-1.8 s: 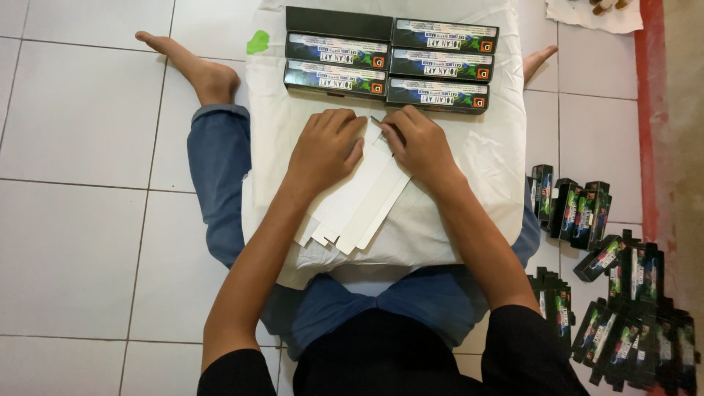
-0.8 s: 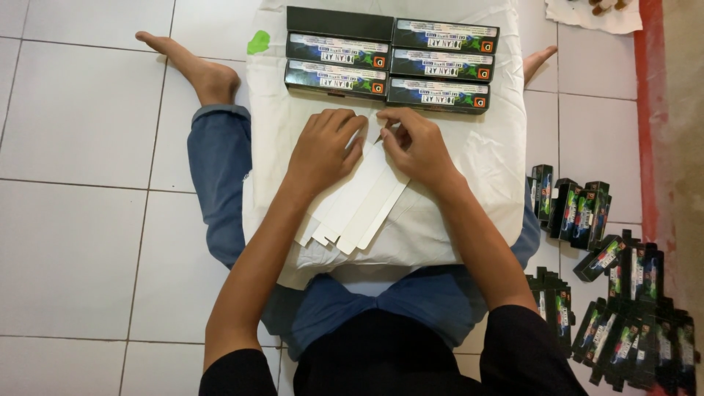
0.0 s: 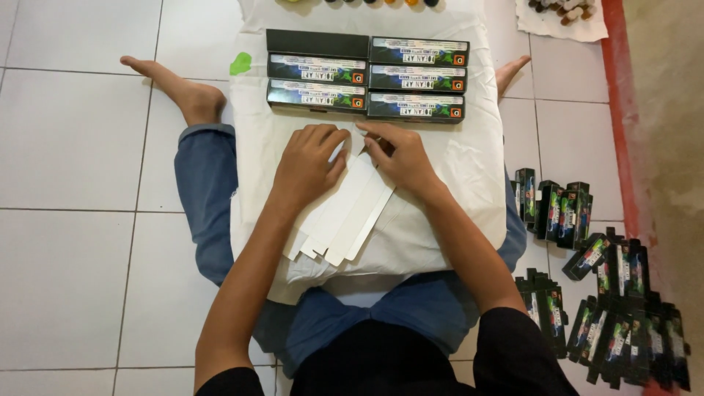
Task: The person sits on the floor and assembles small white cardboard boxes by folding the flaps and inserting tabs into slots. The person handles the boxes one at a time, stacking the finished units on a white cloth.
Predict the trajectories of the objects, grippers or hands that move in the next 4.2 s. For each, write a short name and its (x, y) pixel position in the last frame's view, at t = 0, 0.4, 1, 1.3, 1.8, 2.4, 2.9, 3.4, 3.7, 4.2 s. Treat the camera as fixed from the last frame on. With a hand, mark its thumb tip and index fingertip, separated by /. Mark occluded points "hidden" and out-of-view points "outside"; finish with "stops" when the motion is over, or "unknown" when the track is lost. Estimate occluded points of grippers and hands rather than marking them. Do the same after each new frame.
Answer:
left hand: (343, 153)/(348, 136) (345, 154)/(347, 139) (343, 154)/(347, 144) (343, 154)/(348, 143) (342, 151)/(348, 144) (344, 156)/(343, 142) (341, 169)/(343, 143) stops
right hand: (366, 142)/(355, 127) (364, 142)/(358, 133) (362, 145)/(359, 141) (363, 145)/(362, 139) (366, 142)/(369, 142) (361, 153)/(362, 138) (358, 155)/(363, 133) (357, 154)/(360, 135) (357, 155)/(365, 131) (359, 154)/(355, 142)

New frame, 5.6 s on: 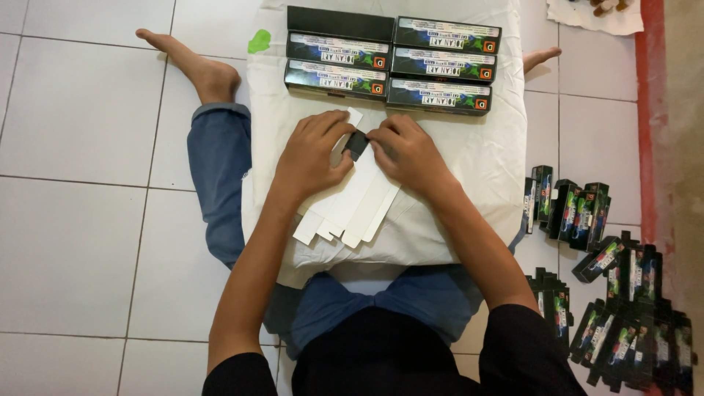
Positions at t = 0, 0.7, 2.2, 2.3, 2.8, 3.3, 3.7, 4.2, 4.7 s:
left hand: (349, 153)/(353, 130) (351, 152)/(353, 132) (353, 151)/(353, 131) (352, 151)/(353, 131) (351, 147)/(350, 131) (351, 146)/(352, 131) (350, 146)/(349, 131) (334, 136)/(351, 119) (339, 131)/(344, 105)

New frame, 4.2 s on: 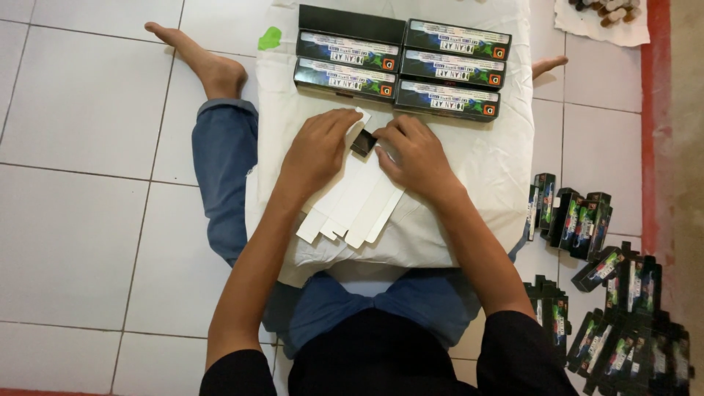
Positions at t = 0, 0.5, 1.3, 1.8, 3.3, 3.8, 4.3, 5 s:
left hand: (343, 134)/(361, 118) (349, 130)/(354, 104) (339, 148)/(346, 95) (333, 146)/(347, 103) (350, 140)/(350, 103) (349, 140)/(360, 125) (353, 142)/(362, 134) (350, 144)/(362, 137)
right hand: (379, 148)/(378, 137) (385, 137)/(382, 133) (383, 141)/(395, 129) (380, 144)/(377, 127) (374, 151)/(372, 141) (374, 151)/(367, 135) (376, 149)/(369, 136) (378, 144)/(376, 140)

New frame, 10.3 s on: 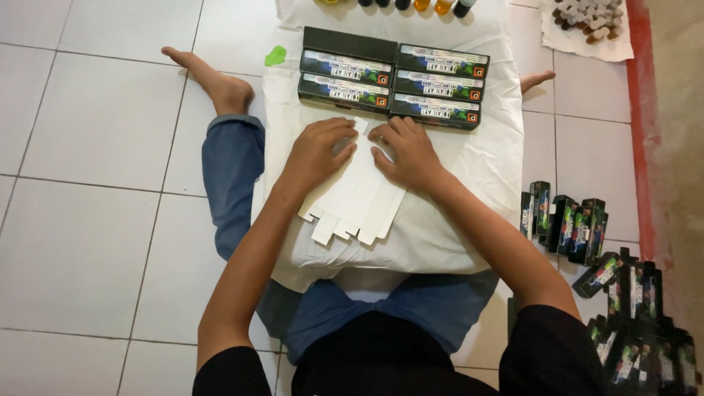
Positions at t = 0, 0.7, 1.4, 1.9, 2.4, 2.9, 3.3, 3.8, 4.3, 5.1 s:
flat white cardboard box blank: (353, 183) (354, 182) (353, 181) (353, 181) (354, 184) (352, 183) (357, 184) (367, 187) (361, 183) (359, 188)
left hand: (353, 147)/(358, 133) (354, 145)/(357, 134) (353, 145)/(357, 133) (353, 145)/(357, 136) (402, 205)/(429, 178) (384, 288)/(460, 261) (379, 170)/(376, 162) (357, 143)/(342, 143) (345, 136)/(340, 132) (341, 125)/(339, 121)
right hand: (374, 150)/(371, 139) (375, 146)/(371, 140) (379, 144)/(375, 142) (378, 143)/(371, 139) (377, 147)/(368, 142) (376, 146)/(367, 141) (374, 151)/(373, 140) (376, 148)/(374, 141) (376, 138)/(377, 123) (374, 143)/(375, 138)

